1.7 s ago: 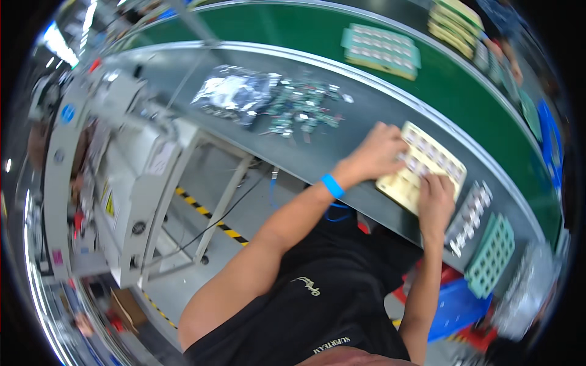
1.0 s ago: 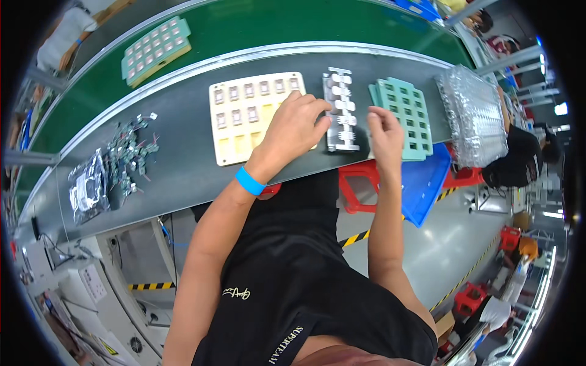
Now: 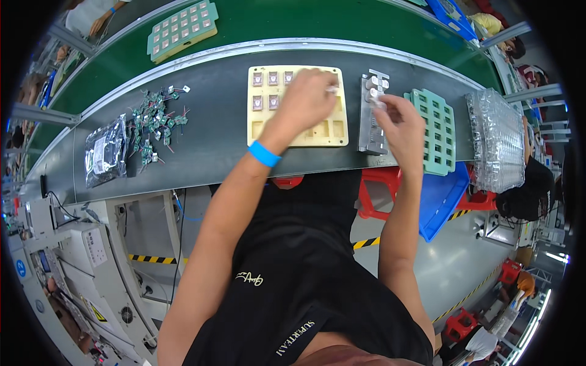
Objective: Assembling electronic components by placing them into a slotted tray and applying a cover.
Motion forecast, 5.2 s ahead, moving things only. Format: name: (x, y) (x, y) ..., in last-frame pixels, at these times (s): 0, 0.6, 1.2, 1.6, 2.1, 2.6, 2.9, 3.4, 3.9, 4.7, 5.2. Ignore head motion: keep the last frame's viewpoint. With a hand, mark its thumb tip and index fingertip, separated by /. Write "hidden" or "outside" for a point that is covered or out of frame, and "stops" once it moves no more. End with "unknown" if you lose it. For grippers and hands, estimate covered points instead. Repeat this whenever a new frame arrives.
small pale pink component: (331, 90) (305, 101) stops
small pale pink component: (378, 102) (321, 99) stops
small pale pink component: hidden hidden hidden (385, 109) (389, 95) (339, 102) stops
small pale pink component: hidden hidden hidden hidden (373, 91) (273, 89) (256, 123) (261, 128) (262, 126) (258, 128) (258, 128)
small pale pink component: hidden hidden hidden hidden hidden hidden hidden hidden (378, 81) (393, 119) (379, 115)
small pale pink component: hidden hidden hidden hidden hidden hidden hidden hidden (368, 81) (363, 77) (354, 79)
left hand: (331, 92)/(330, 83) (305, 91)/(305, 91) (305, 90)/(305, 88) (376, 109)/(372, 104) (372, 95)/(367, 91) (270, 92)/(270, 77) (250, 120)/(257, 115) (261, 122)/(262, 119) (257, 121)/(259, 117) (362, 73)/(352, 71) (349, 81)/(346, 74)
right hand: (379, 110)/(382, 100) (328, 95)/(326, 93) (353, 94)/(349, 83) (382, 112)/(381, 109) (392, 97)/(395, 91) (345, 97)/(340, 91) (341, 96)/(340, 91) (373, 91)/(371, 86) (377, 78)/(378, 81) (401, 123)/(401, 116) (387, 116)/(386, 108)

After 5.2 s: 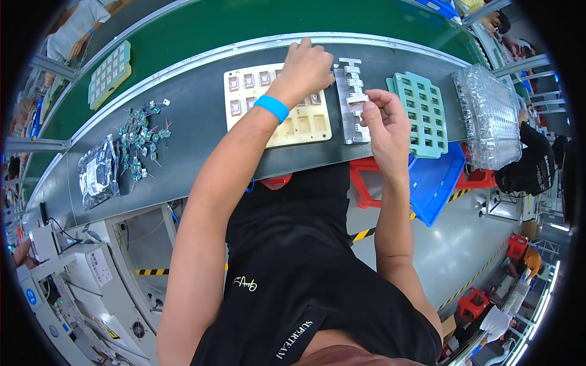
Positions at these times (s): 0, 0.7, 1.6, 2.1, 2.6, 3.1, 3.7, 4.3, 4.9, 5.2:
small pale pink component: (358, 102) (299, 126) (271, 128) stops
small pale pink component: (331, 70) (255, 99) (256, 130) stops
left hand: (326, 72)/(323, 66) (256, 103)/(267, 87) (256, 135)/(256, 121) (254, 107)/(252, 93) (222, 101)/(223, 94) (216, 101)/(218, 98) (217, 103)/(220, 101) stops
right hand: (366, 103)/(365, 95) (304, 122)/(302, 113) (291, 127)/(290, 118) (287, 104)/(287, 92) (287, 102)/(286, 86) (295, 104)/(296, 89) (313, 101)/(311, 86) (321, 78)/(319, 66) (305, 78)/(303, 64) (308, 79)/(306, 62)

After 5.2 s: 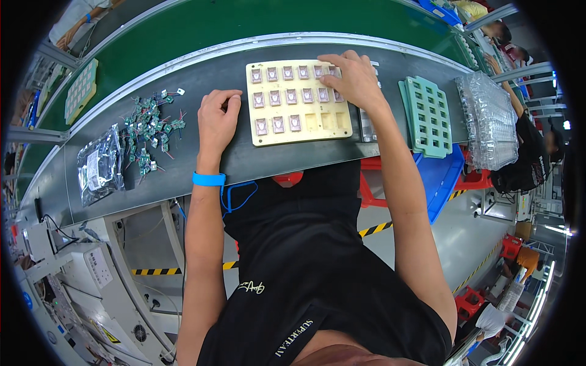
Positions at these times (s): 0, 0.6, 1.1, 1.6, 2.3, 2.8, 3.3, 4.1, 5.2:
grey metal parts rack: (368, 124) (369, 96) (366, 96) (408, 69) (436, 67) stops
stack of green slotted covers: (428, 116) (428, 116) (428, 116) (428, 116) (428, 116) (428, 116) (423, 118) (417, 120) (416, 93)
left hand: (236, 96)/(239, 95) (238, 96)/(240, 93) (233, 99)/(235, 95) (226, 100)/(228, 97) (223, 102)/(225, 100) (228, 101)/(232, 99) stops
right hand: (327, 77)/(325, 61) (363, 115)/(386, 97) (365, 111)/(377, 98) (412, 81)/(409, 72) (437, 77)/(443, 69) (440, 132)/(447, 129) (446, 139)/(446, 131) (437, 157)/(431, 150) (422, 129)/(436, 116)

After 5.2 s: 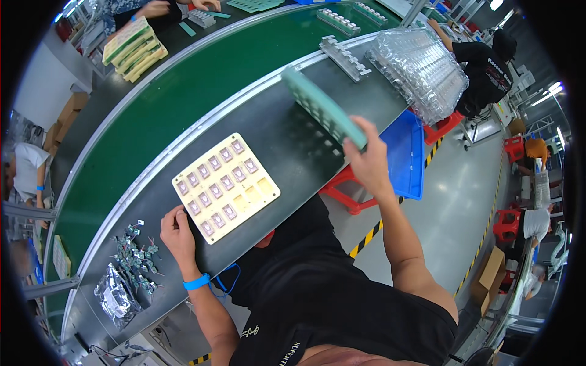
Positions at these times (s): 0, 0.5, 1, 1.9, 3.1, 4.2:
stack of green slotted covers: (323, 108) (299, 139) (299, 139) (344, 103) (324, 114) (324, 114)
grey metal parts rack: (339, 22) (339, 22) (339, 22) (339, 22) (310, 23) (288, 145)
narrow green strip: hidden hidden hidden (318, 29) (305, 25) (278, 148)
left hand: (179, 212)/(180, 206) (178, 211)/(179, 206) (179, 211)/(180, 207) (181, 211)/(184, 207) (175, 229)/(177, 226) unknown
right hand: (345, 142)/(351, 119) (318, 185)/(302, 164) (318, 185)/(303, 163) (377, 105)/(385, 96) (317, 35)/(327, 31) (301, 162)/(319, 146)

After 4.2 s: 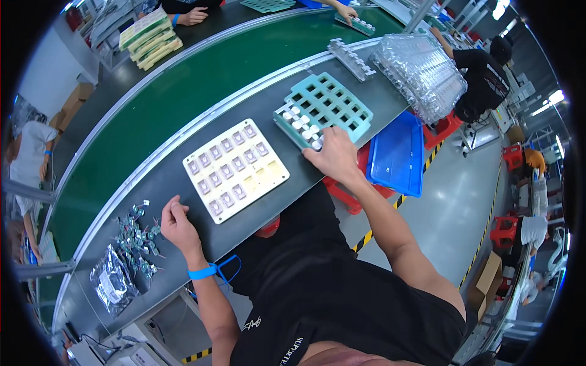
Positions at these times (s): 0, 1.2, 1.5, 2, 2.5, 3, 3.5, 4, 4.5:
grey metal parts rack: (300, 127) (306, 147) (305, 149) (305, 148) (304, 143) stops
narrow green strip: (289, 132) (294, 150) (293, 151) (294, 152) (287, 151) (298, 139) (330, 112) (354, 50) (352, 49)
narrow green strip: hidden hidden hidden (319, 142) (330, 131) (296, 139) (322, 114) (350, 52) (349, 52)
right hand: (308, 150)/(325, 137) (334, 179)/(328, 161) (337, 179)/(329, 163) (345, 172)/(337, 161) (357, 167)/(351, 155) (332, 181)/(328, 166) (349, 144)/(351, 131) (361, 64)/(363, 60) (357, 72)/(360, 62)

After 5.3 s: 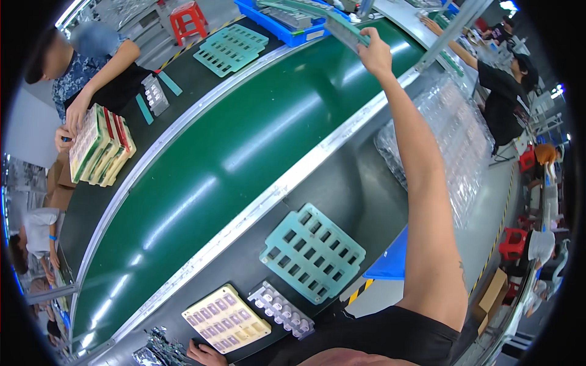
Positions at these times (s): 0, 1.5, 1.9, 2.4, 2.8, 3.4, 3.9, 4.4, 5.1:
left hand: (198, 347)/(189, 341) (199, 343)/(188, 337) (195, 341)/(188, 335) (199, 344)/(192, 338) (199, 343)/(192, 338) (200, 344)/(193, 338) (200, 343)/(192, 338) (201, 344)/(193, 338) (303, 327)/(295, 319)
right hand: (358, 45)/(363, 33) (335, 184)/(337, 166) (367, 239)/(358, 227) (372, 208)/(362, 199) (367, 200)/(351, 197) (367, 208)/(353, 204) (370, 212)/(357, 202) (378, 207)/(361, 203) (309, 307)/(308, 295)

